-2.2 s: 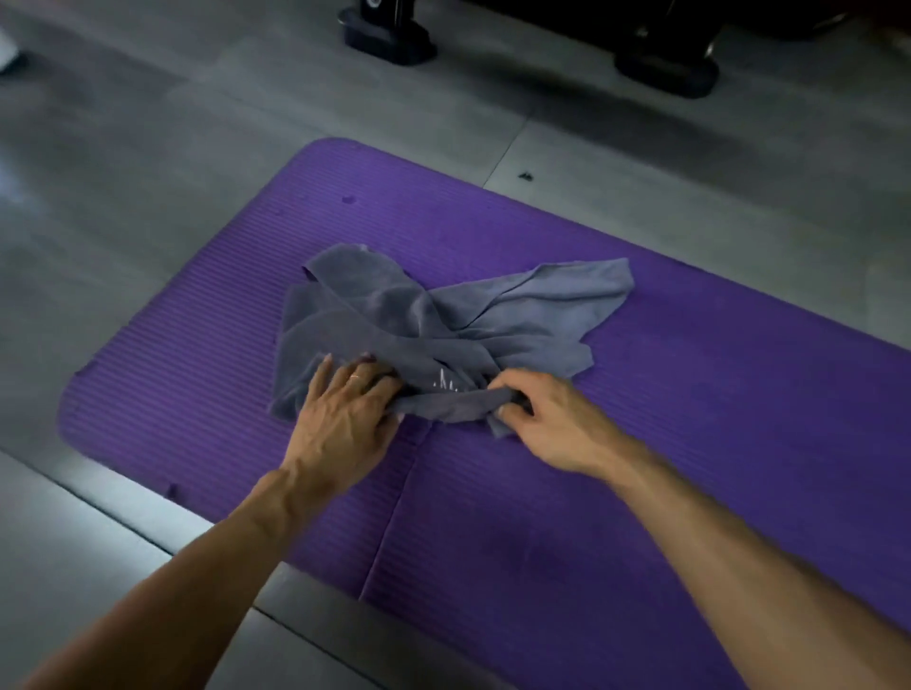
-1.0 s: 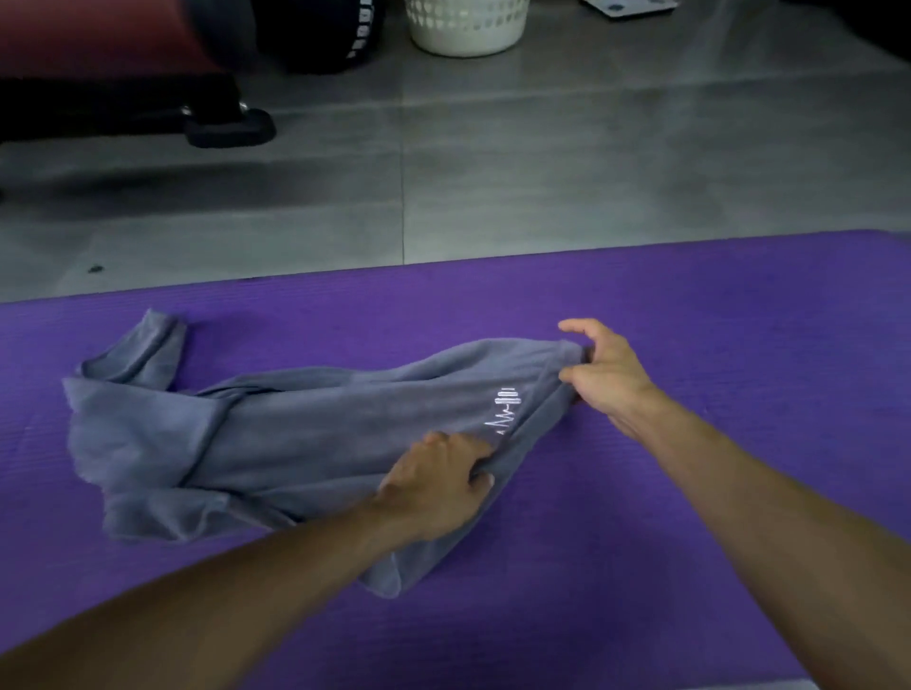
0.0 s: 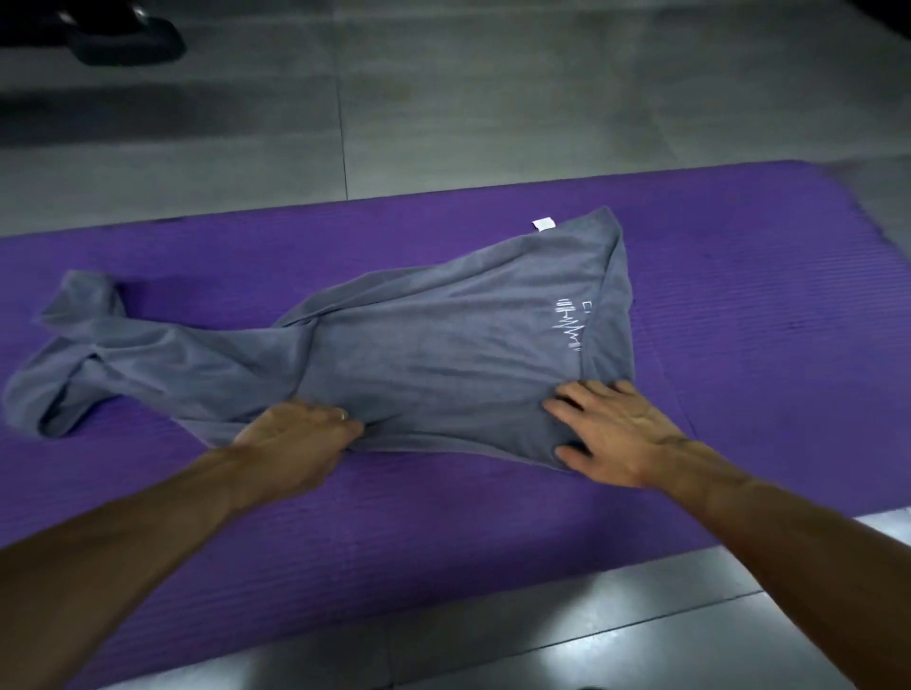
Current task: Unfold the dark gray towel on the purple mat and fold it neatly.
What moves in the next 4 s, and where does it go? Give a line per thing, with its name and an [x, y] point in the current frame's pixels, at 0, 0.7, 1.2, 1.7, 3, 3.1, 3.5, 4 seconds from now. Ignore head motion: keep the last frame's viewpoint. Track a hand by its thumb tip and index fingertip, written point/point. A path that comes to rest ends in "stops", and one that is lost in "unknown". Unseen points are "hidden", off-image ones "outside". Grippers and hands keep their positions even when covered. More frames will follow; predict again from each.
dark gray towel: [363, 367] [392, 378] [370, 373] [339, 419] [140, 463] [122, 461] [28, 495] [16, 496]
left hand: [329, 461]/[339, 455] [255, 466]/[264, 467] [89, 456]/[55, 420] [82, 426]/[58, 418] outside outside outside outside
right hand: [560, 455]/[550, 410] [407, 467]/[406, 461] [212, 409]/[236, 354] [273, 320]/[281, 284] outside outside outside outside

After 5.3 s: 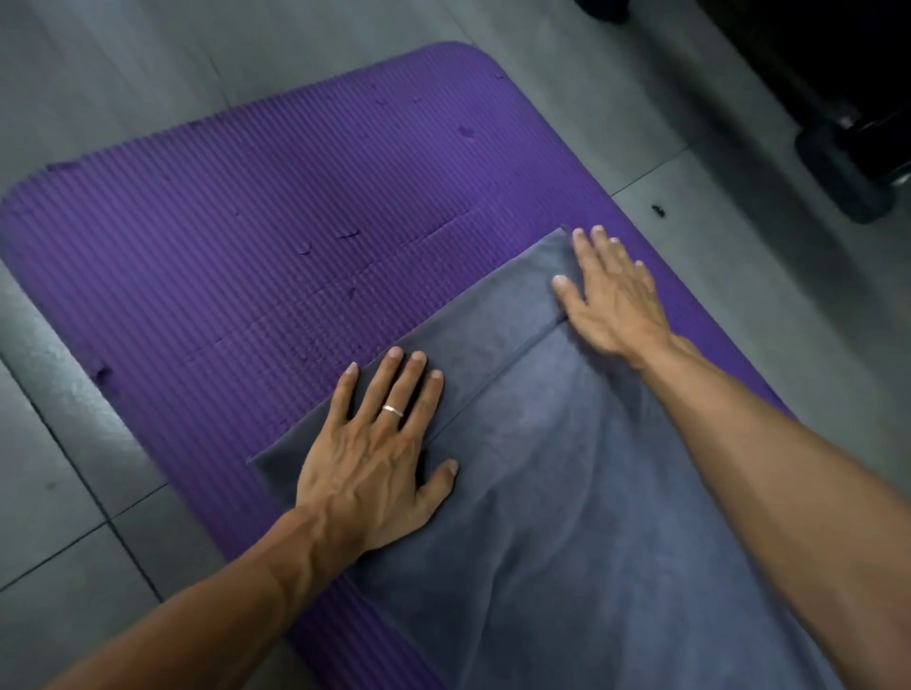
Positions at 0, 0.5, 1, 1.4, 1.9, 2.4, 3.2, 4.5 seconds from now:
dark gray towel: [626, 548] [618, 591] [649, 596] [635, 629] [683, 667] outside [701, 651] outside
left hand: [456, 459]/[428, 377] [687, 450]/[712, 385] [689, 480]/[695, 406] [668, 488]/[677, 419] [391, 586]/[408, 490] [447, 677]/[475, 577] outside/[679, 671] [818, 666]/[807, 599]
right hand: [558, 276]/[581, 233] [739, 480]/[772, 459] [732, 476]/[733, 459] [686, 540]/[707, 503] outside/[472, 682] outside outside outside

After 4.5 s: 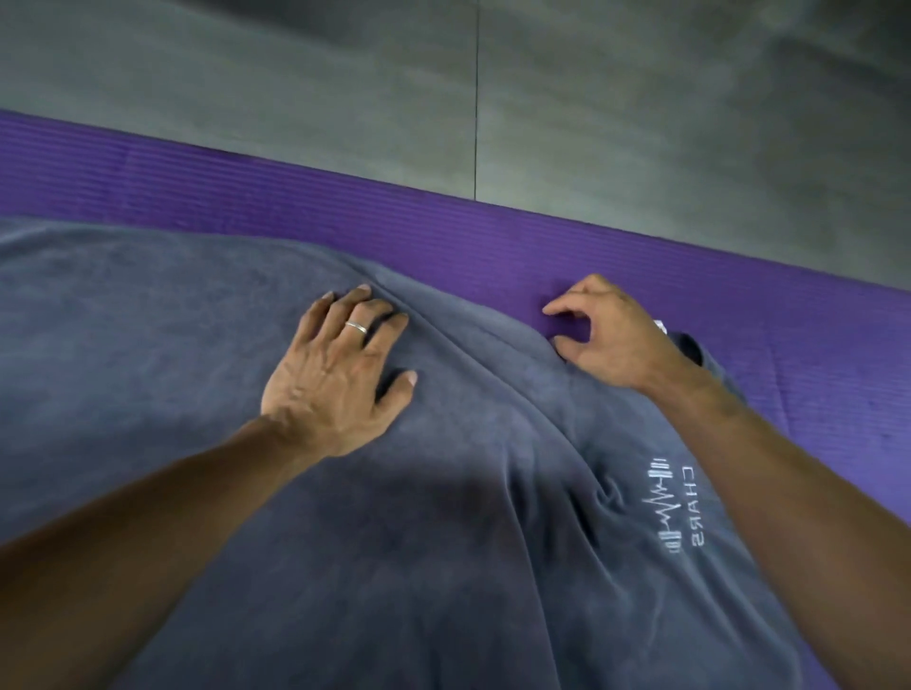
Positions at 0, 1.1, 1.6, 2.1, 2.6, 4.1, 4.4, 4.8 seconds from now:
dark gray towel: [377, 477] [374, 468] [380, 484] [331, 483] [378, 501] [480, 459] [487, 455] [494, 451]
left hand: [409, 374]/[391, 320] [424, 389]/[408, 303] [439, 405]/[414, 295] [472, 557]/[459, 477] outside/[577, 636] [657, 452]/[625, 375] [658, 452]/[625, 377] [668, 459]/[623, 378]
right hand: [557, 344]/[546, 312] [594, 271]/[595, 263] [534, 345]/[545, 304] [555, 609]/[568, 528] outside/[722, 639] [724, 348]/[738, 317] [729, 317]/[717, 304] [670, 371]/[670, 325]

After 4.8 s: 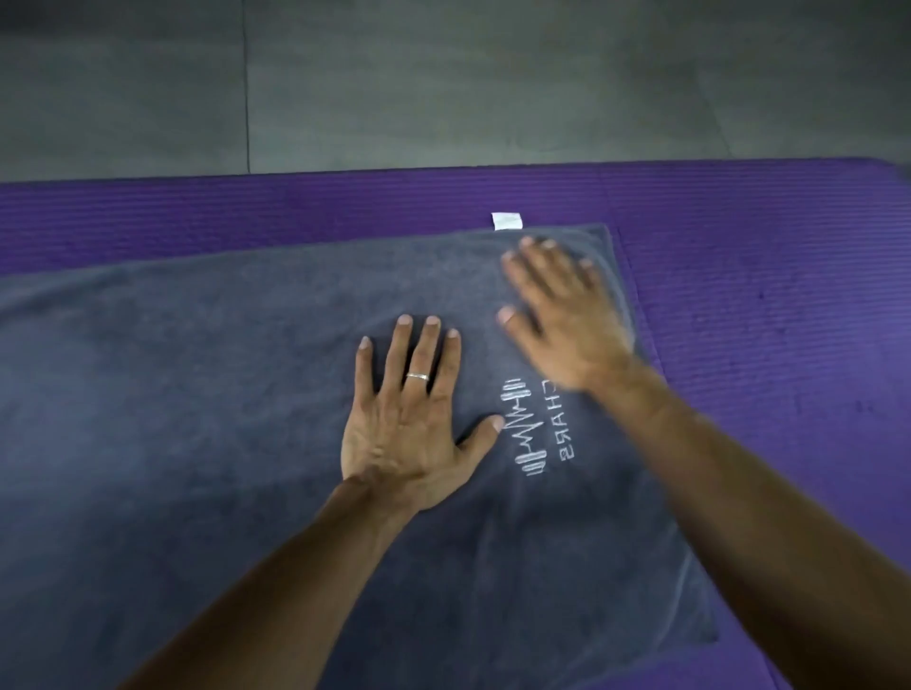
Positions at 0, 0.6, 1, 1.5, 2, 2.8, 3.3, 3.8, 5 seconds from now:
dark gray towel: [299, 448] [368, 459] [423, 440] [268, 462] outside outside outside outside outside
left hand: [498, 415]/[447, 334] [621, 473]/[596, 406] [697, 480]/[674, 458] [531, 471]/[547, 416] [159, 495]/[135, 532] outside outside outside outside
right hand: [503, 314]/[505, 262] [673, 322]/[677, 278] [685, 343]/[687, 297] [601, 311]/[586, 293] [364, 256]/[385, 239] outside outside outside outside

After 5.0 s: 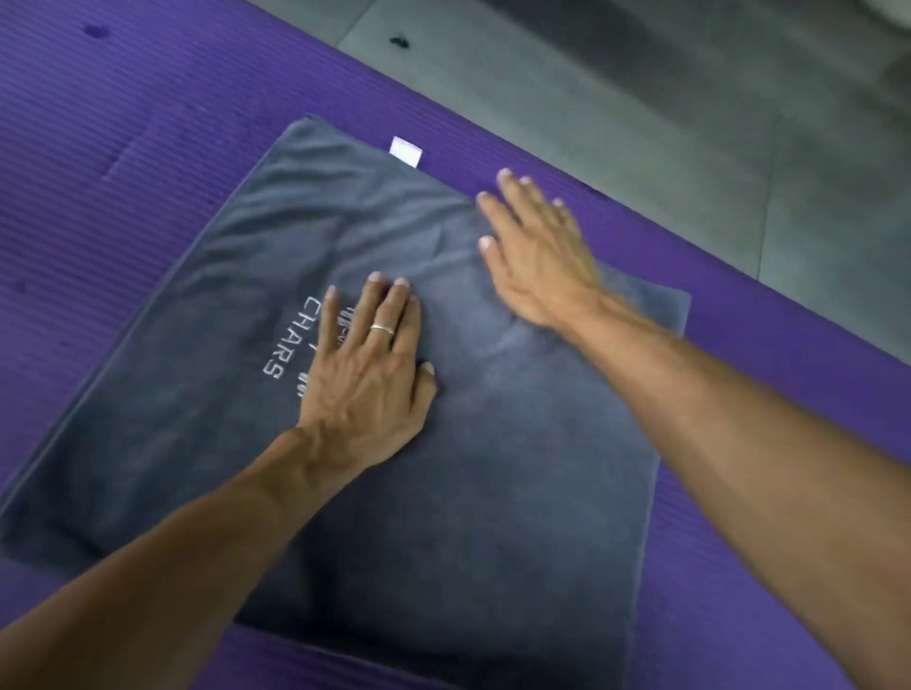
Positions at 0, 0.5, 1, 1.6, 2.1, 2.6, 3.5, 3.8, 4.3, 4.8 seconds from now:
dark gray towel: [391, 413] [421, 403] [445, 419] [501, 443] [529, 477] [453, 477] [385, 416] [404, 392] [398, 398] [385, 389]
left hand: [431, 364]/[406, 301] [520, 415]/[492, 348] [600, 527]/[559, 447] [612, 582]/[603, 584] [658, 615]/[677, 629] [394, 520]/[373, 551] [268, 427]/[286, 366] [350, 403]/[307, 325] [349, 409]/[317, 343] [506, 526]/[459, 428]
right hand: [483, 238]/[486, 193] [542, 389]/[541, 332] [646, 410]/[642, 353] [675, 452]/[650, 396] [765, 435]/[740, 412] [594, 286]/[581, 274] [339, 268]/[334, 231] [384, 236]/[391, 177] [455, 248]/[478, 197] [531, 281]/[549, 238]

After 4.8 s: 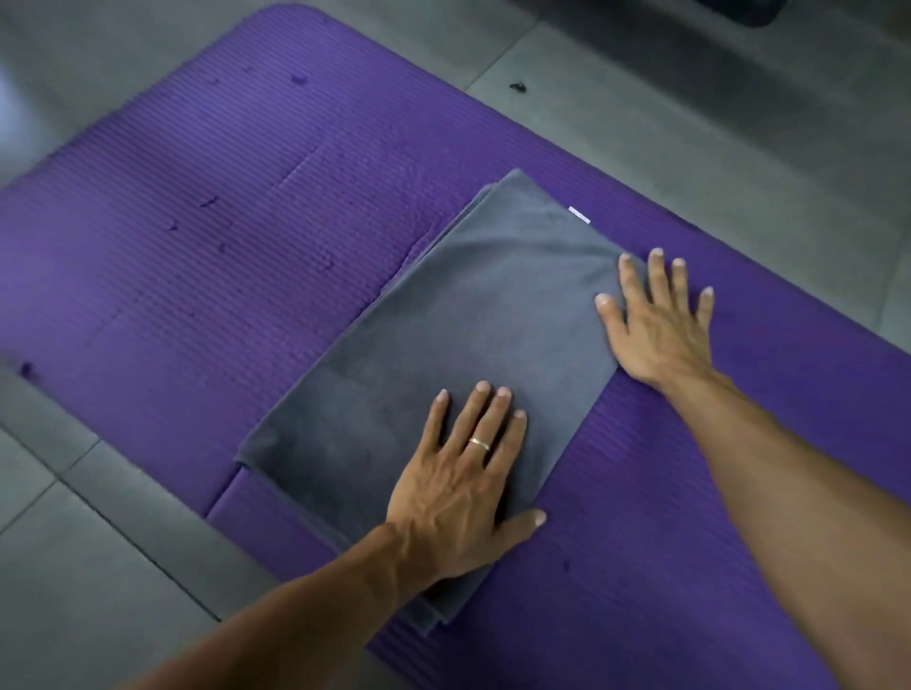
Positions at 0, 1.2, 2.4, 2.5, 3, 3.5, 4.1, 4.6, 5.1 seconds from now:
dark gray towel: [455, 370] [557, 524] [546, 464] [544, 466] [540, 477] [570, 511] [638, 522] [652, 480] [655, 486]
left hand: [543, 508]/[514, 413] [511, 559]/[511, 555] [522, 529]/[494, 450] [522, 529]/[494, 450] [476, 638]/[476, 501] [423, 550]/[423, 493] [635, 566]/[593, 486] [648, 515]/[588, 423] [602, 573]/[631, 527]
right hand: [605, 296]/[630, 260] [701, 463]/[705, 492] [612, 424]/[609, 361] [636, 392]/[639, 335] [637, 421]/[648, 372] [478, 598]/[470, 492] [673, 522]/[654, 490] [710, 417]/[721, 420] [620, 487]/[590, 437]

